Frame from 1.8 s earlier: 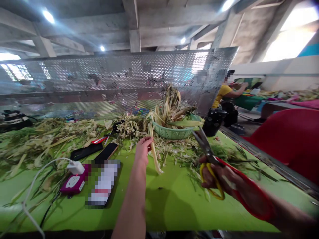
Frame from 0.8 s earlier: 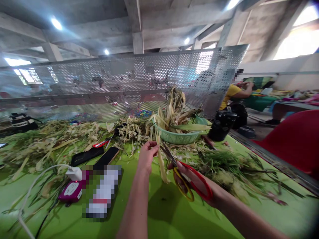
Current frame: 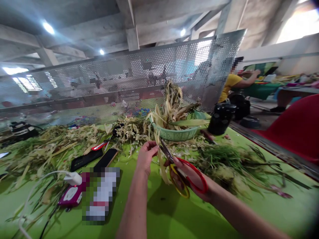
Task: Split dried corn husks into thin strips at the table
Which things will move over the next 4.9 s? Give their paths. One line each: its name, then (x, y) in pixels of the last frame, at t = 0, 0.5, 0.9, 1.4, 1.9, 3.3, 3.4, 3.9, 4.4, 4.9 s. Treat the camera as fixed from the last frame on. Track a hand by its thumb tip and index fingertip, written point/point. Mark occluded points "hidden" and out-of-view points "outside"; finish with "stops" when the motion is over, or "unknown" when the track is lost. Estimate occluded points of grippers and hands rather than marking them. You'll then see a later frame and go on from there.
scissors with red and yellow handles: (176, 167) (175, 166) (177, 166) (182, 164) (211, 161) (232, 166) stops
pale dried corn husk: (160, 160) (160, 160) (161, 160) (160, 160) (160, 162) (179, 138) (175, 135) (188, 138) (185, 136) (162, 132)
left hand: (160, 145)/(157, 145) (160, 146)/(157, 145) (160, 145)/(156, 145) (158, 145)/(155, 145) (156, 144)/(152, 144) (166, 148)/(167, 154) (166, 147)/(167, 152) (178, 155)/(177, 158) (173, 150)/(174, 153) (161, 143)/(162, 147)
right hand: (176, 158)/(166, 165) (174, 159)/(166, 164) (174, 159)/(168, 165) (178, 157)/(171, 163) (216, 162)/(208, 152) (197, 133)/(195, 126) (197, 132)/(194, 128) (197, 134)/(193, 135) (196, 138)/(194, 139) (176, 158)/(174, 158)

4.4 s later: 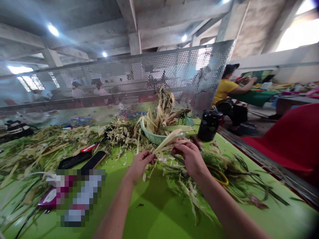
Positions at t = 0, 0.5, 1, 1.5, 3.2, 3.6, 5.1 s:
pale dried corn husk: (167, 141) (146, 136) (156, 138) (164, 147) (158, 153) stops
left hand: (155, 154)/(156, 158) (144, 148)/(146, 151) (150, 150)/(151, 154) (156, 155)/(156, 160) (153, 153)/(154, 158) (157, 159)/(158, 158) (161, 158)/(165, 162)
right hand: (176, 144)/(175, 144) (155, 162)/(154, 163) (167, 148)/(164, 149) (180, 138)/(178, 138) (163, 154)/(163, 157) (156, 158)/(155, 164) (161, 153)/(160, 145)

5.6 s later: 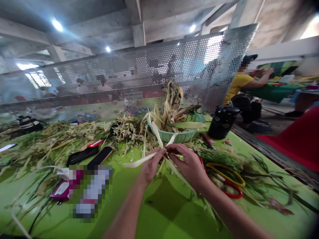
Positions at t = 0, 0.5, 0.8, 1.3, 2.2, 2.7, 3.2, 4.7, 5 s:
pale dried corn husk: (162, 149) (158, 150) (156, 150) (153, 148) (157, 151) (154, 149) (153, 147) (158, 151) (166, 155)
left hand: (162, 150)/(166, 156) (157, 147)/(160, 153) (155, 146)/(158, 154) (152, 145)/(155, 154) (155, 146)/(157, 155) (152, 144)/(157, 151) (152, 144)/(156, 151) (158, 148)/(159, 155) (168, 155)/(169, 161)
right hand: (170, 154)/(166, 150) (166, 159)/(163, 156) (165, 161)/(160, 156) (161, 171)/(155, 171) (166, 158)/(164, 159) (162, 163)/(161, 157) (163, 163)/(160, 158) (164, 156)/(162, 152) (168, 150)/(168, 153)

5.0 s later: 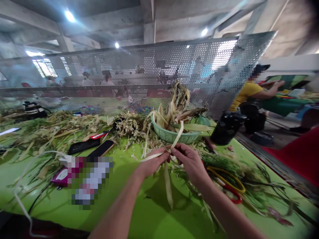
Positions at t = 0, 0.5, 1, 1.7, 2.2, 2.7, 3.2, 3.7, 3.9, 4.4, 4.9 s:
pale dried corn husk: (169, 153) (167, 154) (157, 147) (158, 146) (158, 145) (158, 144) (155, 138) (151, 145) (150, 145) (145, 143) (148, 147)
left hand: (171, 153)/(171, 160) (169, 150)/(172, 159) (157, 141)/(159, 148) (158, 143)/(162, 149) (158, 142)/(163, 149) (158, 140)/(161, 146) (156, 137)/(159, 144) (149, 141)/(152, 147) (149, 141)/(151, 148) (146, 140)/(149, 148) unknown
right hand: (171, 148)/(171, 151) (172, 146)/(168, 150) (169, 152)/(169, 152) (170, 153)/(168, 148) (165, 161)/(158, 158) (167, 147)/(166, 141) (160, 139)/(159, 133) (158, 147)/(155, 142) (157, 148)/(154, 144) (153, 158)/(147, 154) (149, 165)/(145, 166)

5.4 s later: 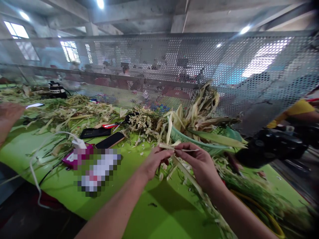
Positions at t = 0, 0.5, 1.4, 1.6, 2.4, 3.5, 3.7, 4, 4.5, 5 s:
pale dried corn husk: (170, 147) (167, 150) (170, 152) (173, 146) (176, 146) (173, 147) (173, 148) (177, 146) (169, 143) (180, 145)
left hand: (172, 150)/(173, 151) (165, 144)/(166, 146) (170, 147)/(170, 149) (172, 148)/(171, 154) (174, 150)/(174, 156) (168, 147)/(166, 154) (171, 150)/(170, 156) (179, 155)/(181, 160) (170, 147)/(170, 153) (175, 154)/(175, 157)
right hand: (177, 150)/(177, 149) (175, 153)/(170, 149) (171, 158)/(167, 156) (174, 153)/(173, 151) (175, 151)/(175, 150) (173, 154)/(172, 152) (175, 155)/(170, 153) (177, 150)/(177, 151) (174, 152)/(177, 152) (178, 150)/(179, 150)

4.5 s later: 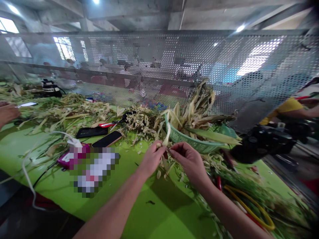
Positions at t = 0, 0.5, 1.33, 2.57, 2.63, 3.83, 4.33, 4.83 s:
pale dried corn husk: (166, 141) (177, 143) (168, 151) (172, 148) (172, 149) (169, 149) stops
left hand: (167, 145)/(167, 151) (173, 152)/(172, 155) (168, 149)/(165, 152) (165, 148)/(163, 146) (166, 149)/(163, 147) (168, 149)/(165, 148) (169, 151)/(167, 148) (170, 152)/(168, 149)
right hand: (171, 150)/(174, 150) (175, 148)/(176, 148) (173, 152)/(171, 151) (179, 143)/(176, 141) (179, 142)/(176, 144) (176, 150)/(179, 156) (176, 150)/(179, 155) (173, 149)/(174, 153)

